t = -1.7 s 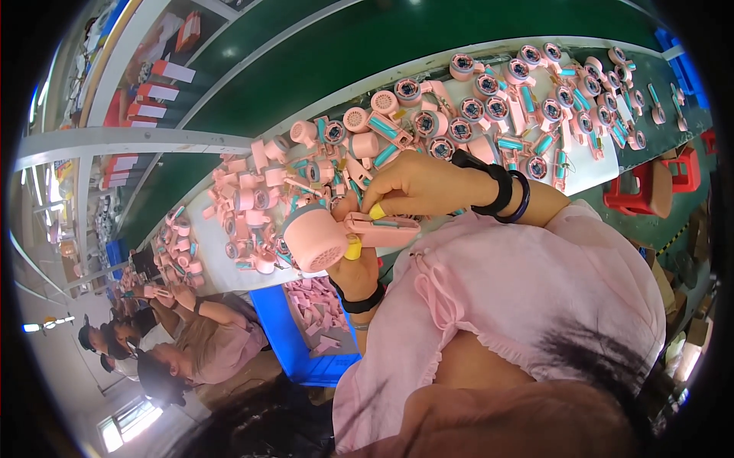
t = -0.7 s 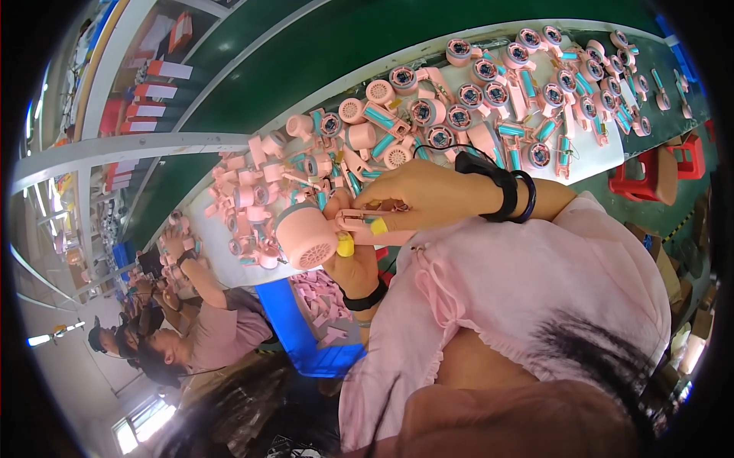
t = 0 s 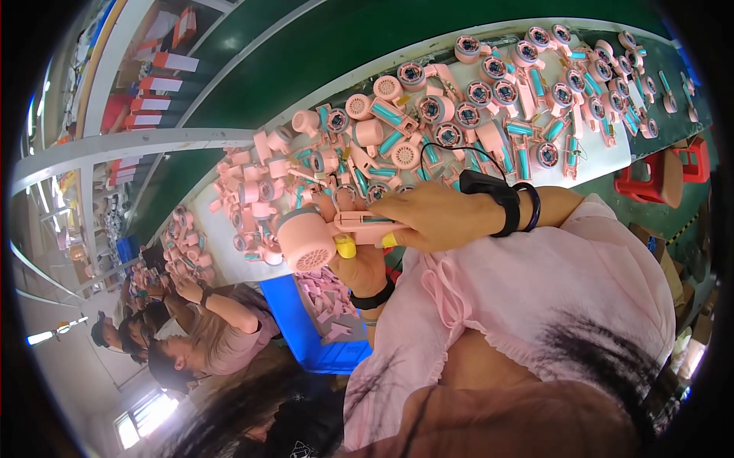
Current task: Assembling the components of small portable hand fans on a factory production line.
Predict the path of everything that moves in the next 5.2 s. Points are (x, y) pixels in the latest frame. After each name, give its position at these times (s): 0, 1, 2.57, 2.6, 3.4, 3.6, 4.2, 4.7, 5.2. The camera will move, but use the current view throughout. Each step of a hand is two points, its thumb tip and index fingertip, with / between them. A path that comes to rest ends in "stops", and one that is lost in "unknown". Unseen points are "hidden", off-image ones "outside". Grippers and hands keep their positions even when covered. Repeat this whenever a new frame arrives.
pink hand fan: (337, 234) (337, 223) (360, 226) (359, 226) (369, 232) (372, 227) (392, 225) (379, 224) (378, 224)
left hand: (337, 243)/(323, 205) (332, 232)/(336, 205) (372, 233)/(343, 205) (371, 232)/(341, 206) (371, 234)/(361, 209) (376, 233)/(369, 205) (398, 222)/(383, 194) (364, 222)/(371, 189) (377, 225)/(376, 196)
right hand: (399, 237)/(376, 212) (399, 232)/(392, 200) (400, 209)/(404, 202) (401, 209)/(402, 203) (400, 216)/(408, 206) (406, 214)/(409, 208) (407, 215)/(404, 197) (418, 199)/(417, 198) (411, 200)/(401, 197)

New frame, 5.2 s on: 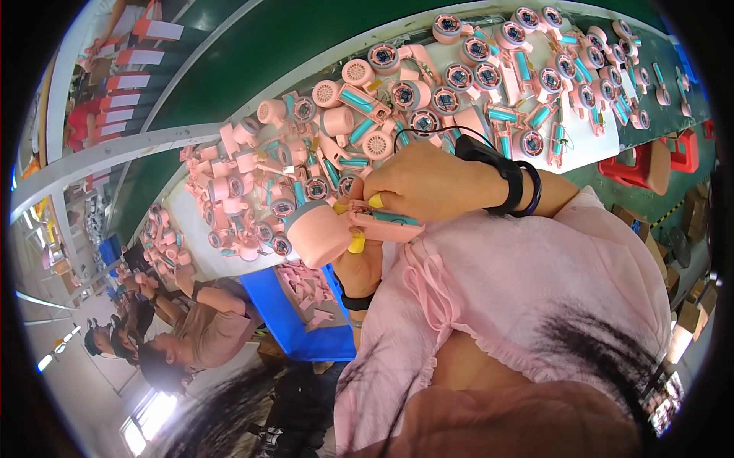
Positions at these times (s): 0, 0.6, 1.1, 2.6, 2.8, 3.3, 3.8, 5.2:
pink hand fan: (347, 228) (355, 227) (346, 228) (322, 229) (320, 222) (319, 182) (274, 54) (180, 125)
left hand: (346, 230)/(345, 196) (358, 232)/(347, 205) (347, 230)/(337, 199) (320, 240)/(311, 205) (314, 241)/(307, 202) (323, 191)/(309, 164) (278, 60)/(265, 54) (369, 126)/(375, 105)
right hand: (382, 202)/(371, 198) (376, 201)/(366, 196) (372, 224)/(368, 204) (388, 225)/(373, 197) (388, 232)/(378, 207) (376, 206)/(379, 207) (410, 163)/(400, 163) (423, 105)/(406, 93)

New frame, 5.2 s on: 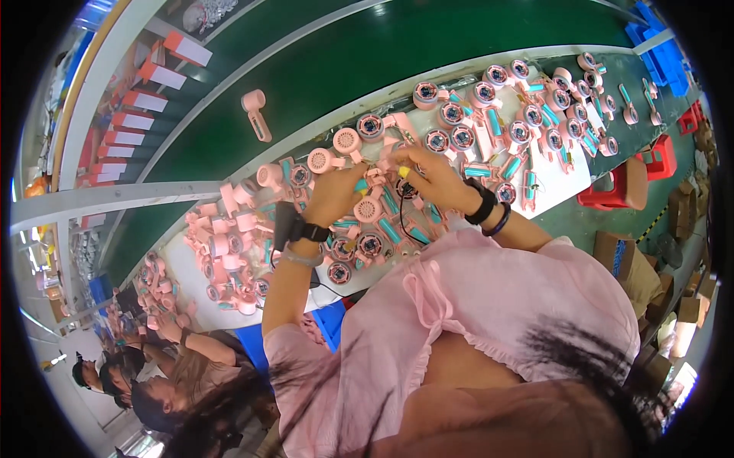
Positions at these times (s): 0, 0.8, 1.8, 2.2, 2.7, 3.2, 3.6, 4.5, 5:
pink hand fan: (384, 169) (366, 239) (358, 259) (356, 263) (359, 258) (362, 256) (364, 255) (366, 252) (367, 248)
left hand: (358, 193)/(363, 173) (365, 256)/(350, 233) (334, 249)/(341, 233) (332, 254)/(349, 235) (359, 261)/(351, 236) (360, 261)/(356, 236) (370, 263)/(361, 237) (373, 266)/(362, 236) (371, 254)/(367, 235)
right hand: (405, 173)/(390, 163) (394, 251)/(395, 249) (385, 255)/(371, 259) (381, 255)/(366, 254) (385, 244)/(372, 244) (383, 250)/(375, 249) (382, 249)/(375, 247) (384, 246)/(374, 245) (386, 242)/(375, 243)

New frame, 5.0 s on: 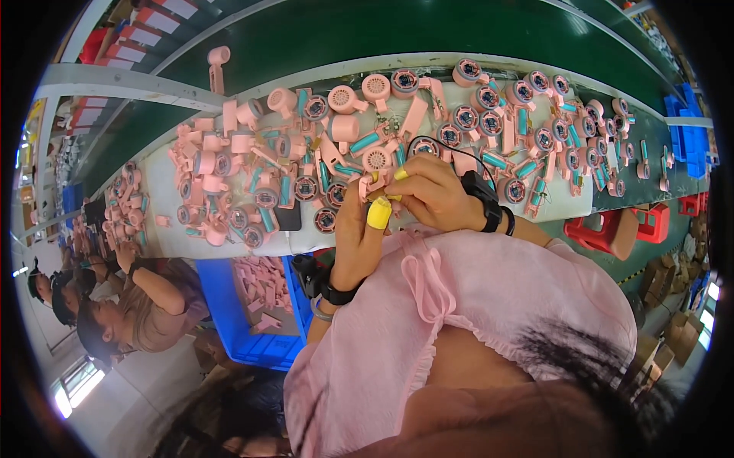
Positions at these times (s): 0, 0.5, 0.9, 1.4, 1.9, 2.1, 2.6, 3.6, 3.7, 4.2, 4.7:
pink hand fan: (377, 194) (377, 193) (370, 188) (372, 176) (367, 179) (369, 185) (366, 193) (341, 220) (342, 224) (347, 273) (298, 310)
left hand: (381, 201)/(381, 179) (379, 199)/(380, 182) (349, 188)/(380, 178) (341, 187)/(362, 172) (353, 197)/(369, 179) (358, 198)/(377, 185) (349, 180)/(366, 165) (330, 208)/(317, 185) (327, 215)/(318, 193) (329, 267)/(334, 251) (280, 310)/(283, 295)
right hand: (399, 194)/(391, 189) (396, 199)/(391, 191) (397, 200)/(384, 156) (433, 161)/(395, 122) (395, 130)/(367, 120) (377, 139)/(345, 123) (359, 175)/(348, 155) (382, 232)/(355, 215) (381, 243)/(355, 224) (371, 278)/(356, 272) (285, 297)/(277, 291)

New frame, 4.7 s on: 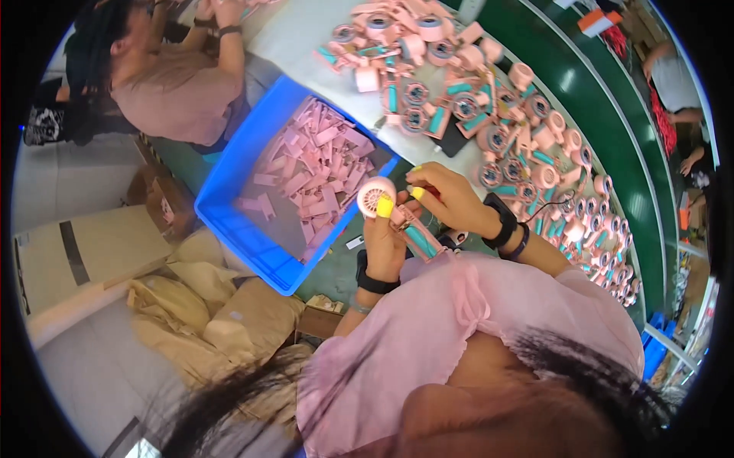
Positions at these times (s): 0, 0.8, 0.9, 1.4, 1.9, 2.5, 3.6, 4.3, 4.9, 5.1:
pink hand fan: (398, 218) (298, 231) (290, 227) (307, 199) (295, 200) (299, 43) (302, 238) (331, 216) (289, 117) (324, 42)
bunch of pink handle covers: hidden (307, 133) (308, 130) (307, 157) (301, 175) (320, 20) hidden hidden (305, 13) hidden
bunch of pink handle covers: hidden hidden hidden hidden hidden hidden (345, 199) (339, 204) (303, 97) (343, 20)
left hand: (382, 200)/(392, 190) (280, 225)/(290, 218) (278, 218)/(285, 214) (294, 191)/(301, 192) (284, 189)/(290, 186) (297, 23)/(294, 24) (296, 229)/(287, 231) (327, 211)/(328, 208) (295, 110)/(280, 101) (322, 39)/(310, 37)
right hand: (418, 193)/(412, 181) (315, 141)/(318, 111) (318, 140)/(319, 111) (320, 160)/(318, 134) (305, 188)/(306, 169) (316, 22)/(325, 17) (366, 165)/(379, 151) (319, 179)/(324, 191) (304, 82)/(300, 90) (340, 7)/(335, 17)

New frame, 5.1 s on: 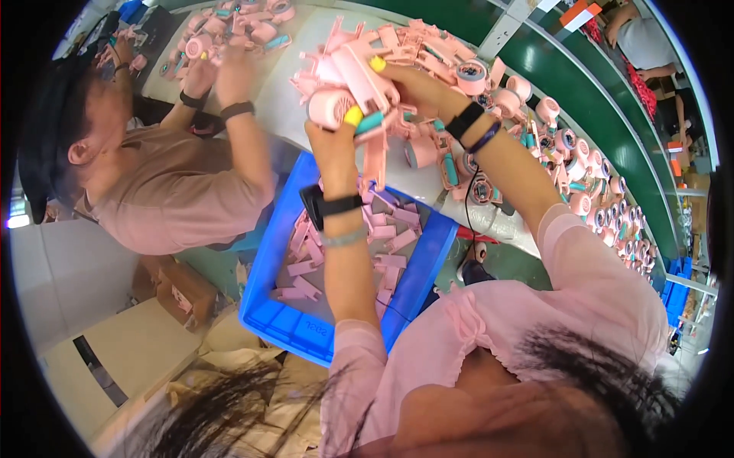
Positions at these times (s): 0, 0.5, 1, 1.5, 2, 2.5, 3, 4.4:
pink hand fan: (356, 116) (328, 92) (322, 274) (315, 266) (347, 234) (348, 239) (365, 70) (415, 13)
bunch of pink handle covers: hidden hidden (337, 217) (339, 224) (349, 230) (326, 192) (365, 40) (435, 60)
left hand: (355, 114)/(333, 109) (329, 90)/(304, 92) (317, 276)/(299, 273) (308, 267)/(295, 265) (343, 235)/(333, 226) (352, 229)/(316, 217) (361, 65)/(345, 52) (413, 22)/outside
right hand: (371, 69)/(366, 82) (372, 65)/(377, 38) (368, 219)/(369, 209) (347, 203)/(360, 183) (346, 214)/(344, 220) (342, 200)/(330, 205) (391, 42)/(392, 57) (516, 162)/(515, 148)

